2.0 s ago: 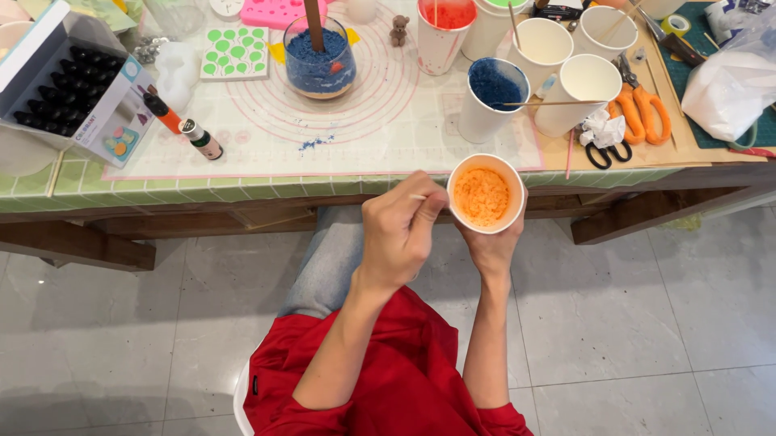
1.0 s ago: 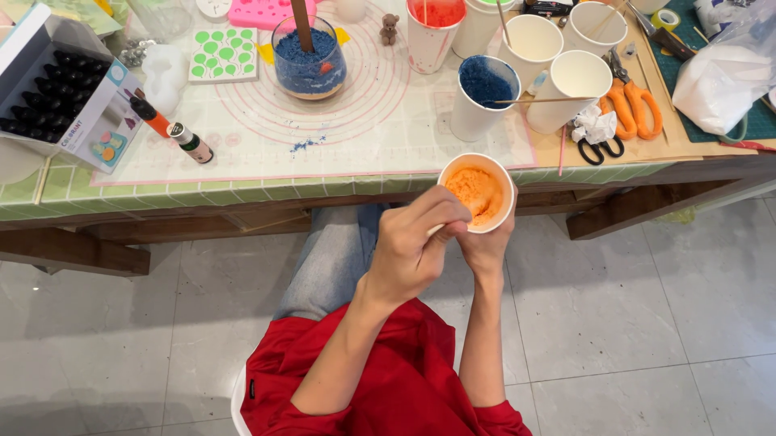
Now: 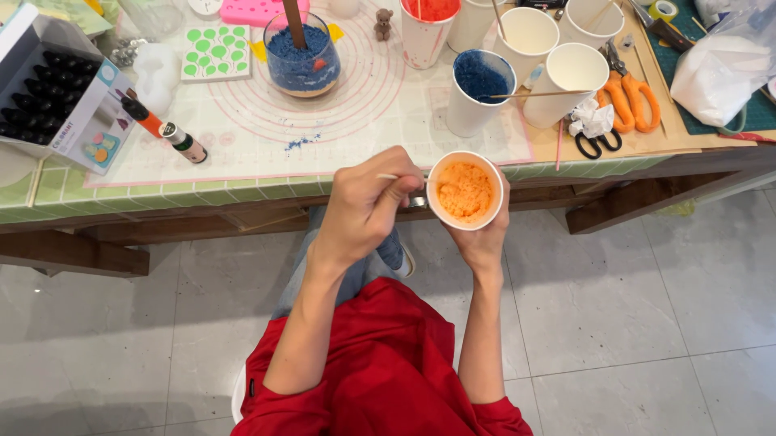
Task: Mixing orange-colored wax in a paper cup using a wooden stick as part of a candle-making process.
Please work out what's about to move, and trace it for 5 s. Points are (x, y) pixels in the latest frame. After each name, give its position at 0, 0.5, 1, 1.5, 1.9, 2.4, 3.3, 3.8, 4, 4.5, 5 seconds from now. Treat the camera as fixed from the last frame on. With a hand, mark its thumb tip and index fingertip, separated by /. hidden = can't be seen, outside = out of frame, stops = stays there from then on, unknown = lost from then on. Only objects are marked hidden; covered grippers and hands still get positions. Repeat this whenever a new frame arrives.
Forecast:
thin wooden stirring stick: (415, 180) (426, 191) (433, 187) (444, 199) (450, 206) (445, 194) (441, 191) (439, 191) (441, 195) (441, 184) (419, 194)
left hand: (415, 177)/(414, 186) (424, 182)/(421, 187) (430, 183)/(430, 187) (442, 201)/(440, 198) (449, 208)/(448, 204) (448, 190)/(442, 193) (439, 190)/(438, 187) (444, 201)/(443, 201) (441, 192)/(438, 190) (449, 190)/(449, 190) (425, 194)/(423, 198)
right hand: (434, 204)/(484, 163) (430, 204)/(478, 163) (432, 203)/(480, 167) (432, 205)/(473, 172) stops

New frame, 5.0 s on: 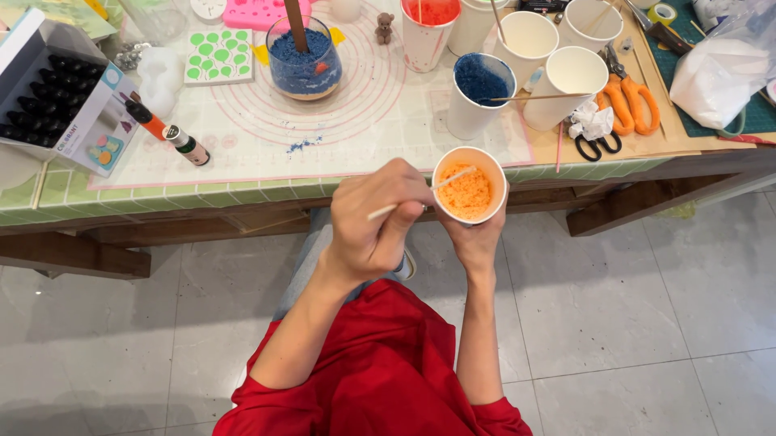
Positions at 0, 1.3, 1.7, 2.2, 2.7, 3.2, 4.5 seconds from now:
paper cup of orange wax: (469, 187) (479, 178) (508, 177) (516, 175) (520, 180) (453, 156) (407, 93)
thin wooden stirring stick: (421, 193) (432, 177) (413, 131) (403, 88) (522, 5) (500, 17) (500, 17)
left hand: (427, 192)/(425, 196) (429, 160)/(430, 172) (401, 109)/(419, 128) (416, 72)/(433, 102) outside outside outside
right hand: (433, 201)/(476, 170) (445, 193)/(486, 165) (467, 189)/(501, 166) (476, 187)/(511, 167) (479, 190)/(509, 170) (417, 178)/(443, 149) (588, 114)/(614, 97)

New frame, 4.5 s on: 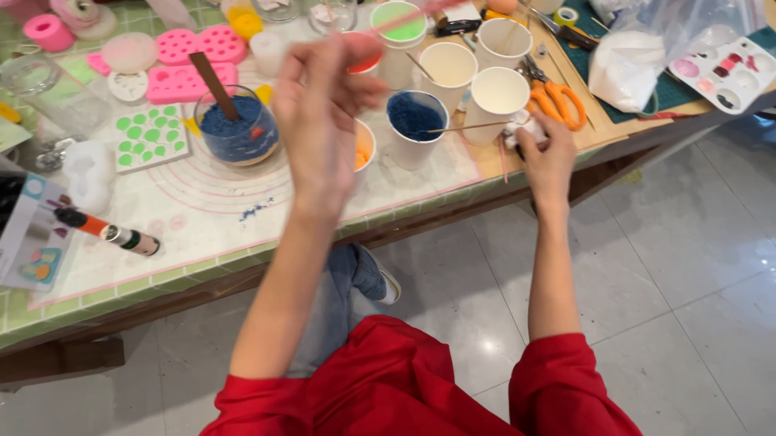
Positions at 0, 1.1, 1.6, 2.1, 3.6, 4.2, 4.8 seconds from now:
paper cup of orange wax: (360, 148) (360, 148) (360, 148) (360, 148) (360, 148) (356, 150) (325, 179)
slim pink plastic spoon: (394, 24) (512, 128) (517, 127) (516, 127) (290, 130) (250, 126) (284, 190)
crumpled white tissue: (524, 127) (537, 108) (536, 100) (558, 95) (521, 124) (540, 145) (540, 145)
left hand: (325, 45)/(334, 52) (496, 139)/(491, 148) (515, 136)/(511, 141) (505, 145)/(505, 149) (260, 139)/(260, 141) (216, 136)/(222, 126) (290, 184)/(285, 177)
right hand: (524, 129)/(542, 109) (560, 111)/(543, 106) (540, 113)/(534, 109) (561, 105)/(556, 102) (552, 116)/(557, 95) (337, 180)/(368, 126) (329, 203)/(324, 148)

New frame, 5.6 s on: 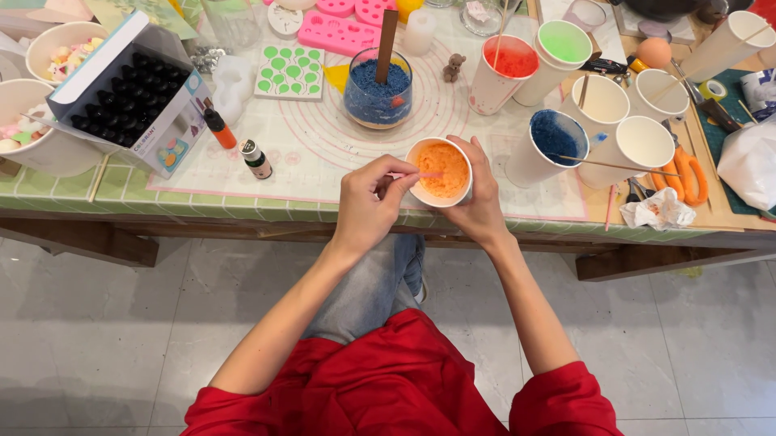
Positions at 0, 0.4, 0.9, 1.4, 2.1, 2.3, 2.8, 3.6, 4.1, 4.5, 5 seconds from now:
paper cup of orange wax: (439, 172) (438, 165) (451, 152) (470, 150) stops
slim pink plastic spoon: (415, 176) (406, 168) (346, 108) (328, 68) (335, 68) (337, 68) (338, 69) (338, 58) (337, 64) (344, 59) (349, 59)
left hand: (411, 175)/(411, 173) (390, 162)/(393, 160) (325, 102)/(326, 100) (306, 52)/(309, 56) (316, 50)/(318, 52) (319, 52)/(321, 55) (321, 62)/(325, 60) (317, 31)/(318, 39) (320, 26)/(319, 34) (326, 22)/(328, 28) (340, 18)/(338, 27)
right hand: (426, 192)/(451, 143) (424, 188)/(455, 135) (426, 178)/(460, 131) (440, 177)/(472, 139) stops

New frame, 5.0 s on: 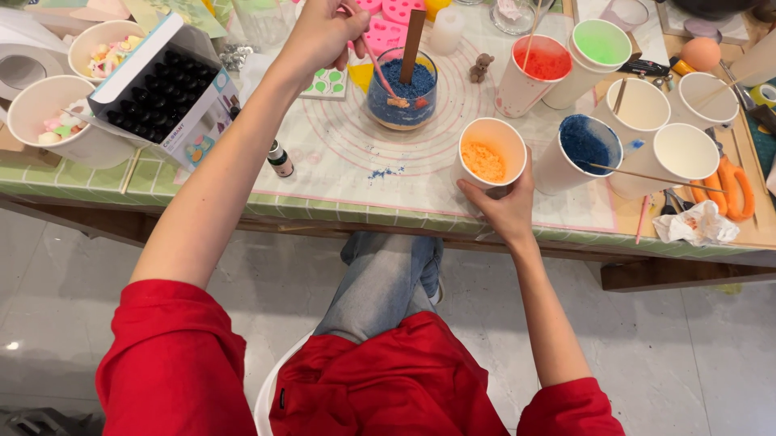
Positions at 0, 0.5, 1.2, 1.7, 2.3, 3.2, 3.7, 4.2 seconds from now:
left hand: (364, 14)/(362, 23) (369, 10)/(369, 20) (362, 22)/(361, 27) (370, 27)/(366, 33) (376, 30)/(371, 37) (358, 30)/(355, 33) stops

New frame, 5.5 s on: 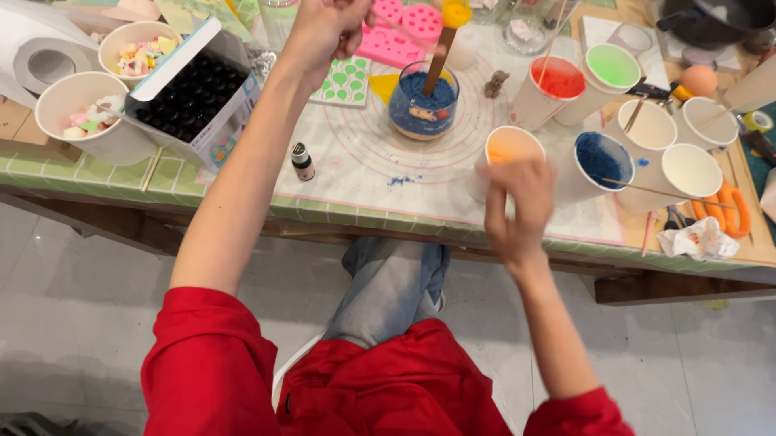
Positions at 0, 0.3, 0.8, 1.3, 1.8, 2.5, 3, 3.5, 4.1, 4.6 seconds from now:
slim pink plastic spoon: (378, 15) (394, 9) (387, 14) (379, 16) (375, 16) (371, 18) (365, 14) (362, 24) (364, 34) (387, 68)
left hand: (372, 5)/(368, 25) (343, 8)/(348, 12) (333, 8)/(337, 14) (339, 2)/(339, 12) outside/(341, 11) outside/(337, 10) outside (321, 0)/(324, 7) (325, 9)/(328, 13) (357, 53)/(359, 55)
right hand: (495, 178)/(487, 172) (442, 98)/(429, 97) (426, 100)/(420, 109) (419, 101)/(420, 110) (418, 102)/(420, 110) (425, 99)/(421, 110) (472, 88)/(479, 95) (459, 82)/(458, 75) (454, 80)/(460, 80) (484, 59)/(483, 63)

